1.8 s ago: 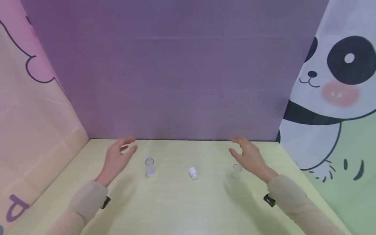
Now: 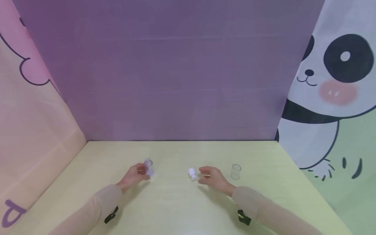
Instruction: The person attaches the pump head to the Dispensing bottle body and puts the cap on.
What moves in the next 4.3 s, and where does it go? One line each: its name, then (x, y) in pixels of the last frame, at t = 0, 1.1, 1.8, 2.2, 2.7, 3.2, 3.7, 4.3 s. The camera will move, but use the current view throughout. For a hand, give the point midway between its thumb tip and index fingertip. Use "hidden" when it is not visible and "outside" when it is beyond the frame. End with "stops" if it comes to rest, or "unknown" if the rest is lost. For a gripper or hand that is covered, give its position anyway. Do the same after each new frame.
clear dispensing bottle body: (149, 168) (150, 169) (150, 168) (151, 168) (154, 167) (159, 163) (166, 165) (170, 166)
white pump head: (193, 174) (192, 174) (193, 173) (194, 172) (195, 170) (199, 163) (203, 162) (202, 160)
left hand: (150, 172) (151, 172) (152, 174) (151, 172) (154, 169) (159, 166) (164, 168) (168, 169)
right hand: (200, 175) (191, 176) (192, 175) (193, 173) (195, 171) (198, 165) (201, 162) (201, 161)

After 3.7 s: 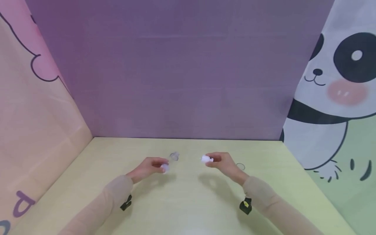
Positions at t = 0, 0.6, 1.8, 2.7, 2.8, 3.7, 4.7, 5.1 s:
clear dispensing bottle body: (170, 162) (174, 163) (179, 165) (181, 167) stops
white pump head: (207, 159) (206, 157) (200, 154) (197, 157) (197, 157) (195, 160) stops
left hand: (168, 165) (172, 165) (177, 168) (180, 170) stops
right hand: (205, 160) (205, 158) (200, 154) (196, 156) stops

